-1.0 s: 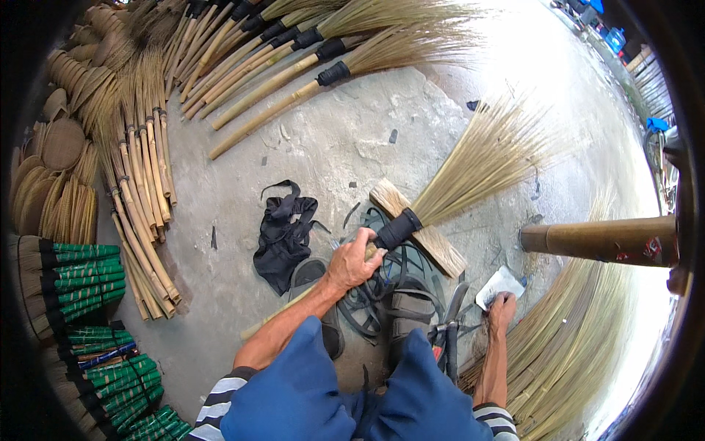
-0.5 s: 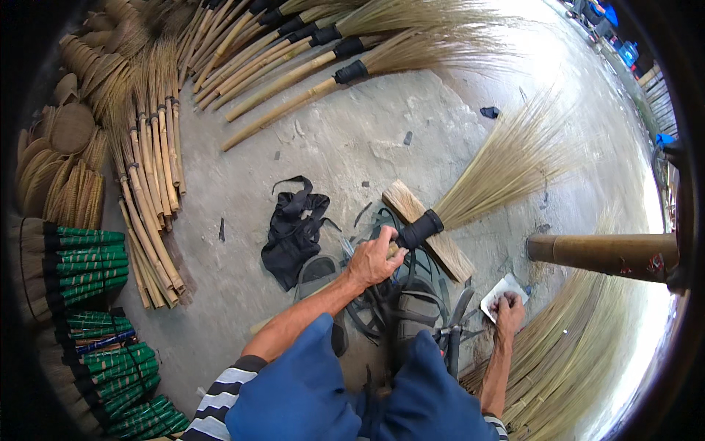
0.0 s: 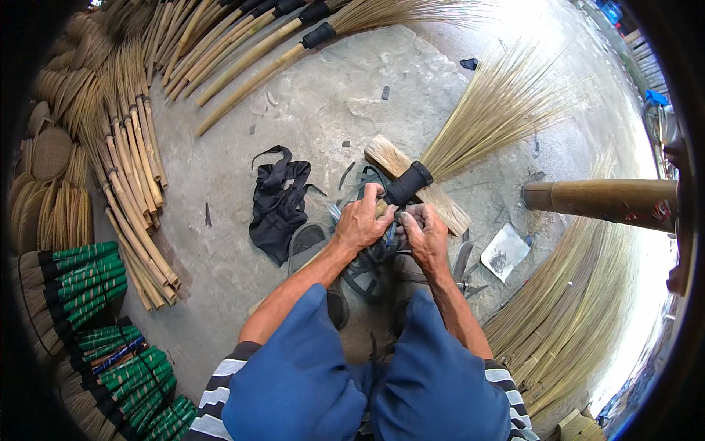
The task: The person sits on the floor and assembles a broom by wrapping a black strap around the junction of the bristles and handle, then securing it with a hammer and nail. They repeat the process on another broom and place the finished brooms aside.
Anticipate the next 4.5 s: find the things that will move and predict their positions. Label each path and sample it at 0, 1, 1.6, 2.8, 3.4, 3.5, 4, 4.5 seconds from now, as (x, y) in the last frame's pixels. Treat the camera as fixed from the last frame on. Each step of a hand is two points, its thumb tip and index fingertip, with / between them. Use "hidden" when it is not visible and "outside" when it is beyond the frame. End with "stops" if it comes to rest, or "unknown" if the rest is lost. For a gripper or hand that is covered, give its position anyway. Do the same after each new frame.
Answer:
black-handled hammer: hidden hidden hidden (455, 304) (418, 221) (419, 220) (429, 221) (435, 219)
small nail: (400, 215) (395, 208) (392, 203) (391, 206) hidden hidden hidden hidden
left hand: (393, 208)/(379, 190) (393, 210)/(380, 191) (392, 209)/(389, 197) (392, 207)/(387, 200) (395, 208)/(391, 198) (396, 208)/(391, 197) (397, 209)/(384, 193) (397, 211)/(379, 191)
right hand: (405, 216)/(407, 214) (400, 209)/(404, 207) (394, 206)/(402, 206) (449, 325)/(459, 323) (426, 250)/(432, 233) (430, 249)/(435, 230) (439, 253)/(443, 236) (430, 247)/(436, 231)

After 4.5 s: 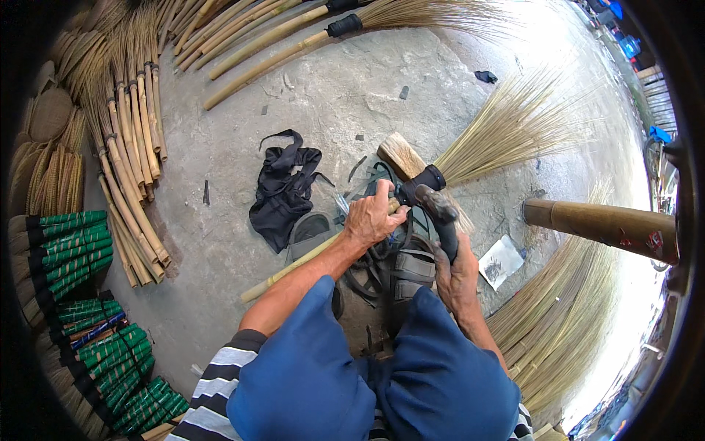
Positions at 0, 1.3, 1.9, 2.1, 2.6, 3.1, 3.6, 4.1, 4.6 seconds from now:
straw broom with bamboo handle and black binding: (423, 184) (422, 183) (422, 184) (421, 184) (415, 180) (393, 181) stops
black-handled hammer: (444, 222) (428, 210) (437, 213) (420, 222) (447, 296) (463, 292) stops
large black-handled scissors: (344, 207) (344, 207) (344, 207) (344, 207) (358, 221) (373, 234) (389, 249) (469, 279) (423, 237)
left hand: (404, 210)/(388, 188) (402, 211)/(385, 185) (401, 210)/(385, 184) (396, 214)/(384, 185) (389, 204)/(386, 182) (368, 212)/(360, 194) (368, 217)/(365, 191) (373, 213)/(364, 193) (368, 197)/(363, 190)
right hand: (437, 249)/(444, 233) (433, 240)/(442, 227) (435, 246)/(444, 232) (428, 246)/(435, 236) (451, 306)/(459, 293) (364, 246)/(363, 238) (381, 260)/(388, 250) (448, 306)/(451, 286) (416, 260)/(407, 253)

